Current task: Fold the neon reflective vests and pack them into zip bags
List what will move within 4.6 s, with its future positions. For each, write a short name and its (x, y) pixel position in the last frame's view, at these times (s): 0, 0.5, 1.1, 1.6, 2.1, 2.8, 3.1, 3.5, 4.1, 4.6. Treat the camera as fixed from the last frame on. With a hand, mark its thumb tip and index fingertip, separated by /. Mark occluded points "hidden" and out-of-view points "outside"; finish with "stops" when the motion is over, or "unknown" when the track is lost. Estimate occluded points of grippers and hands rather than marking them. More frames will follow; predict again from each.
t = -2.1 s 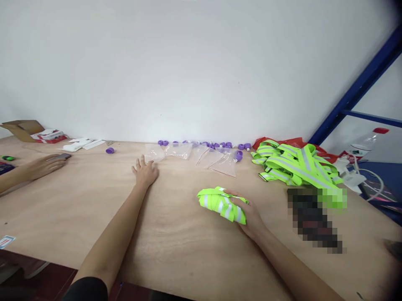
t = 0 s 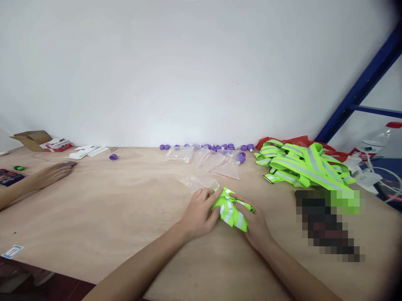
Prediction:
folded neon reflective vest: (231, 209) (236, 200) (228, 207) (236, 201) (229, 206) (228, 207) (230, 206) (234, 200) (229, 202) (226, 205)
left hand: (216, 208)/(225, 188) (208, 191)/(207, 207) (197, 183)/(211, 187) (207, 191)/(199, 194) (202, 190)/(202, 193) (217, 204)/(219, 206) (223, 207)/(227, 209) (217, 198)/(211, 216) (215, 185)/(215, 182) (221, 190)/(218, 186)
right hand: (232, 201)/(231, 195) (243, 196)/(241, 186) (237, 201)/(234, 192) (245, 196)/(243, 187) (237, 201)/(234, 193) (232, 204)/(229, 197) (234, 201)/(233, 194) (243, 196)/(242, 189) (238, 200)/(235, 192) (234, 202)/(229, 195)

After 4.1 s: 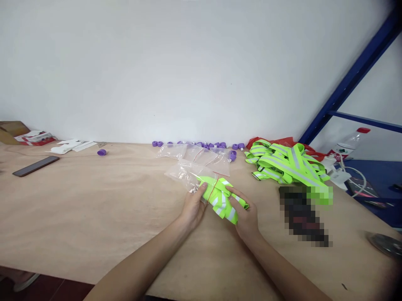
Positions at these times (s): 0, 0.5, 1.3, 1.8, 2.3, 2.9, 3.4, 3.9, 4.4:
folded neon reflective vest: (220, 197) (217, 200) (217, 195) (214, 192) (217, 192) (211, 196) (213, 195) (205, 187) (203, 189)
clear zip bag: (192, 178) (196, 176) (200, 184) (199, 180) (201, 183) (201, 185) (201, 186) (195, 183) (197, 185)
left hand: (207, 181)/(208, 179) (213, 186)/(210, 182) (222, 198)/(223, 190) (207, 184)/(216, 186) (222, 201)/(227, 200) (214, 191)/(212, 187) (222, 198)/(217, 192) (217, 194)/(213, 190) (223, 201)/(217, 194)
right hand: (228, 195)/(226, 188) (224, 197)/(220, 190) (228, 195)/(225, 190) (218, 202)/(221, 187) (222, 199)/(225, 185) (217, 203)/(217, 191) (221, 201)/(220, 188) (220, 198)/(221, 188) (219, 200)/(216, 197)

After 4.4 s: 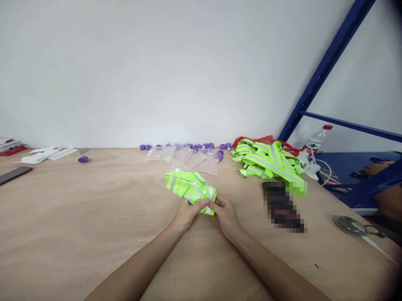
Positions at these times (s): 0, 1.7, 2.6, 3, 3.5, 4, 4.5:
folded neon reflective vest: (191, 190) (183, 186) (187, 191) (188, 190) (182, 186) (187, 186) (186, 189)
clear zip bag: (185, 186) (177, 182) (184, 189) (183, 189) (179, 183) (185, 185) (185, 188)
left hand: (210, 200)/(204, 194) (199, 191)/(191, 182) (208, 202)/(205, 194) (208, 199)/(204, 195) (202, 195)/(196, 186) (210, 199)/(205, 199) (212, 203)/(207, 204)
right hand: (205, 199)/(203, 197) (204, 198)/(204, 198) (208, 195)/(211, 197) (215, 192)/(215, 192) (204, 201)/(208, 201) (209, 196)/(212, 200) (207, 200)/(209, 207)

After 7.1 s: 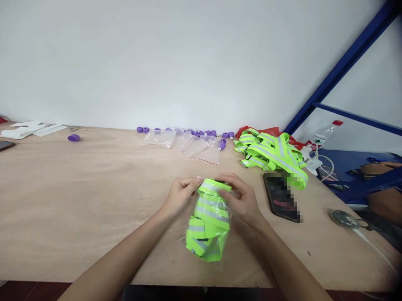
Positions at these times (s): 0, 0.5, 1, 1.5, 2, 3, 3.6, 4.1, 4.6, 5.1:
folded neon reflective vest: (209, 220) (196, 224) (191, 232) (191, 233) (189, 238) (184, 238) (189, 223) stops
clear zip bag: (209, 222) (196, 225) (191, 235) (191, 235) (189, 240) (184, 238) (189, 222) stops
left hand: (204, 178)/(205, 193) (204, 180)/(207, 190) (209, 191)/(207, 204) (207, 190)/(200, 204) (208, 193)/(203, 206) (205, 187)/(198, 199) (202, 178)/(201, 186) (204, 181)/(201, 196) stops
right hand: (218, 189)/(215, 181) (218, 188)/(210, 196) (209, 204)/(207, 203) (208, 199)/(212, 200) (205, 208)/(213, 207) (206, 217)/(209, 221) (205, 194)/(204, 201) (205, 192)/(204, 194) (211, 184)/(206, 192) (207, 191)/(211, 194)

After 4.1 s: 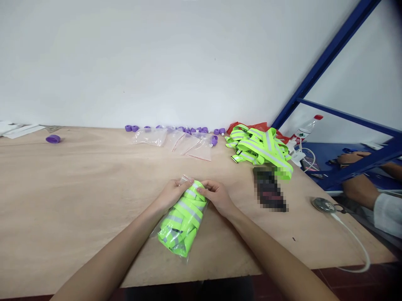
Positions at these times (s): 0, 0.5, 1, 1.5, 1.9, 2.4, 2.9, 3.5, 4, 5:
folded neon reflective vest: (183, 219) (183, 220) (184, 219) (182, 222) (182, 221) (182, 223) (181, 222) (181, 221) (181, 222) (191, 217)
left hand: (196, 178)/(193, 193) (197, 180)/(192, 193) (195, 177)/(190, 192) (196, 178)/(190, 193) (195, 178)/(190, 193) (195, 178)/(191, 194) (195, 178)/(191, 194) (191, 174)/(188, 191) (193, 178)/(187, 192) (196, 180)/(195, 184)
right hand: (197, 189)/(196, 190) (203, 180)/(197, 189) (198, 187)/(202, 190) (197, 191)/(200, 202) (198, 189)/(201, 193) (196, 194)/(199, 203) (194, 197)/(200, 202) (191, 195)/(195, 200) (192, 195)/(195, 188) (201, 181)/(200, 185)

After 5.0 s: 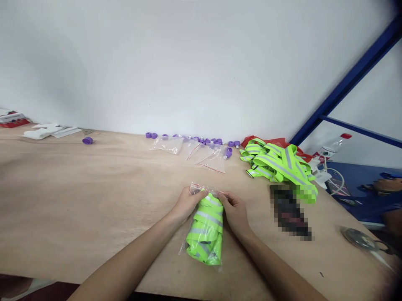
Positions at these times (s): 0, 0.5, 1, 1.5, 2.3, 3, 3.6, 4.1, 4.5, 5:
folded neon reflective vest: (205, 229) (204, 230) (209, 231) (208, 233) (207, 238) (205, 232) (205, 223) (181, 200) (152, 184) (134, 169)
clear zip bag: (204, 227) (203, 230) (209, 231) (207, 232) (206, 237) (203, 231) (204, 223) (181, 199) (152, 186) (134, 169)
left hand: (212, 191)/(210, 195) (212, 190)/(209, 194) (215, 196)/(215, 196) (213, 192)/(212, 198) (217, 196)/(213, 205) (215, 197)/(212, 200) (217, 205)/(217, 202) (190, 188)/(188, 184) (159, 212)/(165, 191) (144, 186)/(148, 174)

